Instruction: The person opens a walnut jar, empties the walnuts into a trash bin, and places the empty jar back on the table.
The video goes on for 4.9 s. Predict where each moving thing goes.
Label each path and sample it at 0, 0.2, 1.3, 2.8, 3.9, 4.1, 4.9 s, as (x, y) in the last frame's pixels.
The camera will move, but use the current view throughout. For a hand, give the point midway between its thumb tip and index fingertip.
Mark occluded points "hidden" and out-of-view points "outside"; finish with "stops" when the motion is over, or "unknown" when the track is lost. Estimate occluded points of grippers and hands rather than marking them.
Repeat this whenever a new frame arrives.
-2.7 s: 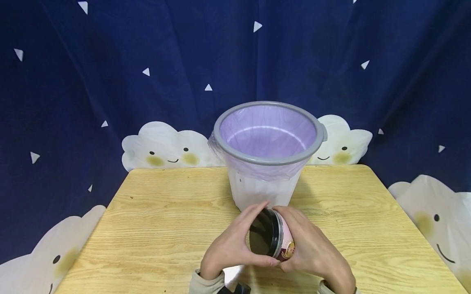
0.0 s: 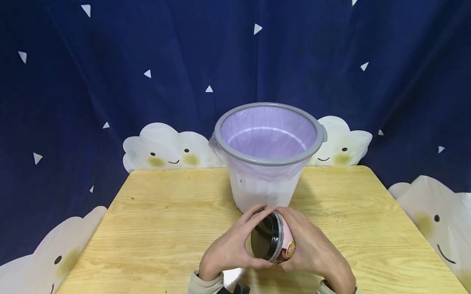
clear plastic walnut jar with pink label: (285, 238) (285, 238) (286, 238) (283, 240) (284, 249) stops
round black jar lid: (265, 236) (265, 237) (265, 235) (263, 238) (263, 247) stops
left hand: (276, 235) (276, 235) (275, 235) (275, 237) (273, 246) stops
right hand: (275, 236) (275, 237) (275, 238) (275, 238) (275, 249) stops

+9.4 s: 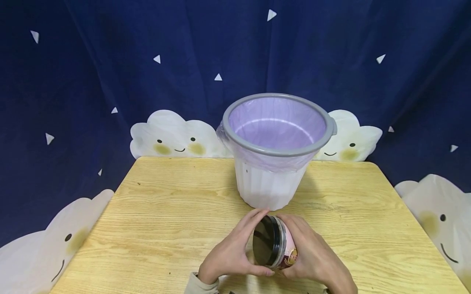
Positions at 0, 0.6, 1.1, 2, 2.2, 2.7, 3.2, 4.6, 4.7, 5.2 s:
round black jar lid: (266, 241) (266, 242) (266, 240) (265, 243) (265, 241) (264, 243) (264, 244) (252, 239) (250, 239) (243, 240)
left hand: (274, 240) (276, 240) (275, 239) (278, 242) (276, 240) (275, 243) (276, 242) (264, 238) (262, 238) (253, 239)

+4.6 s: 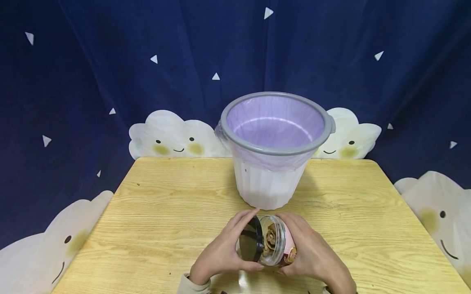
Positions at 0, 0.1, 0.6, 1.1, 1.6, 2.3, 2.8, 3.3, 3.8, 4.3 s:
clear plastic walnut jar with pink label: (280, 241) (279, 241) (279, 239) (283, 238) (284, 238) (284, 238) (285, 238) (289, 236) (297, 229) (304, 213)
round black jar lid: (251, 239) (249, 239) (242, 240) (239, 244) (236, 247) (233, 252) stops
left hand: (264, 237) (262, 237) (253, 239) (250, 244) (249, 249) (249, 254) (232, 205) (223, 143) (234, 125) (233, 126)
right hand: (278, 242) (279, 242) (281, 241) (286, 240) (287, 239) (287, 240) (288, 239) (291, 238) (300, 229) (308, 213)

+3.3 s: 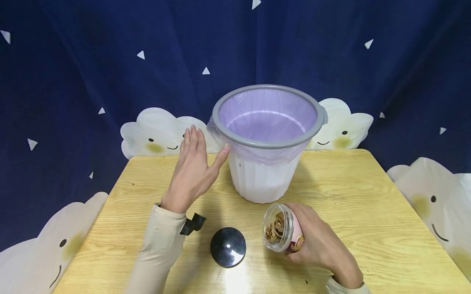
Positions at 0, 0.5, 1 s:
clear plastic walnut jar with pink label: (284, 229) (292, 222) (298, 206)
left hand: (215, 139) (225, 121) (224, 122)
right hand: (286, 230) (295, 222) (302, 206)

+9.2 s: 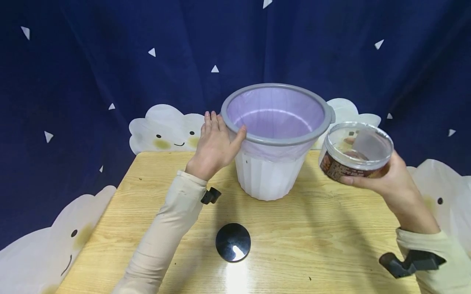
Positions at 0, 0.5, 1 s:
clear plastic walnut jar with pink label: (355, 154) (306, 225) (282, 243)
right hand: (352, 159) (307, 225) (283, 244)

